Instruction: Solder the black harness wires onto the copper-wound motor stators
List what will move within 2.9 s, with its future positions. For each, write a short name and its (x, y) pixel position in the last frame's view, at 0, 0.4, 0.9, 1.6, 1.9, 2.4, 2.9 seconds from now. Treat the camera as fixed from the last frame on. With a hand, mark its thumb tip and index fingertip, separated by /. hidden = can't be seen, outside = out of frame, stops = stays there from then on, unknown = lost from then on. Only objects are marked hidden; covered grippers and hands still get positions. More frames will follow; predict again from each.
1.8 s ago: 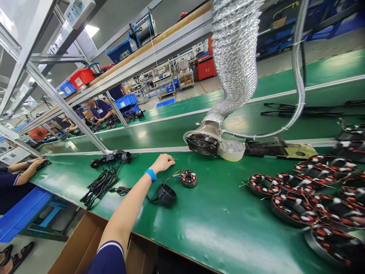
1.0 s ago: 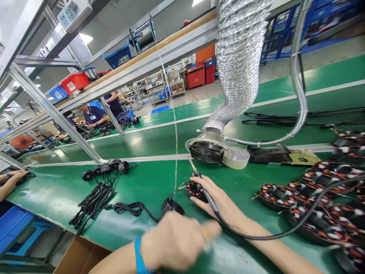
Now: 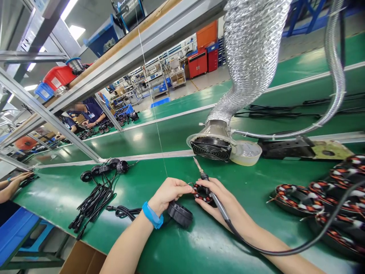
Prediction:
left hand: (196, 188)/(191, 193) (194, 187)/(186, 192) (185, 187)/(180, 192) (195, 187)/(185, 193) (189, 192)/(181, 193) (190, 192)/(182, 191) (186, 184)/(180, 191)

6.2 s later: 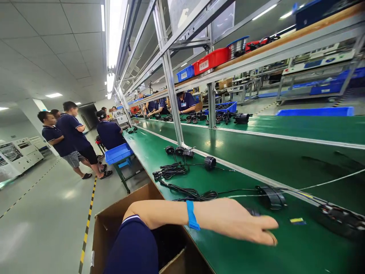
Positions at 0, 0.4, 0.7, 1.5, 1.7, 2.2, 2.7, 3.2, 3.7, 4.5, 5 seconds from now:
black wire harness with round cap: (251, 213) (277, 249) (277, 243) (277, 243) (277, 243) (277, 243) (277, 243) (277, 243) (283, 247) outside outside
thin silver solder wire: (334, 180) outside outside outside outside outside outside outside outside outside outside
left hand: (257, 225)/(265, 236) (304, 246)/(350, 253) outside outside outside outside outside outside outside/(322, 266) outside outside

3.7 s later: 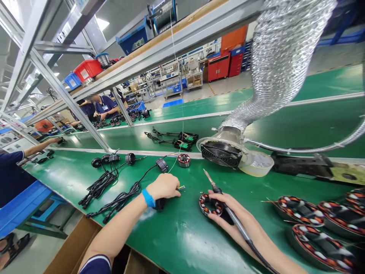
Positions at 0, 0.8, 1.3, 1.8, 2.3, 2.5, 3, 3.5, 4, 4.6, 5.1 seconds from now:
soldering iron: (229, 212) (222, 202) (225, 201) (226, 201) (227, 201) (225, 203) (219, 207) (224, 207) (219, 208) (260, 216) (254, 217)
copper-wound motor stator: (211, 205) (206, 198) (207, 198) (205, 198) (205, 198) (205, 198) (204, 197) (203, 197) (204, 196) (208, 197) (208, 197)
black wire harness with round cap: (160, 201) (176, 219) (175, 219) (175, 216) (178, 214) (178, 214) (178, 226) (176, 222) (178, 218) (180, 208) (181, 208)
thin silver solder wire: (182, 103) (183, 106) (181, 108) (180, 107) (184, 106) (181, 107) (181, 108) stops
left hand: (182, 196)/(175, 195) (203, 201)/(197, 211) (199, 195)/(202, 206) (201, 195)/(198, 200) (201, 193)/(199, 197) (202, 196)/(199, 199) (208, 216)/(202, 217) (207, 205)/(202, 208) (203, 201)/(198, 203) (196, 188)/(192, 190) (198, 187)/(193, 190)
right hand: (209, 211)/(208, 196) (203, 195)/(202, 186) (204, 194)/(205, 186) (204, 195)/(207, 186) (204, 194)/(209, 187) (203, 196)/(206, 188) (203, 199)/(199, 192) (207, 197)/(205, 189) (205, 196)/(201, 188) (231, 195)/(220, 191) (224, 197)/(214, 198)

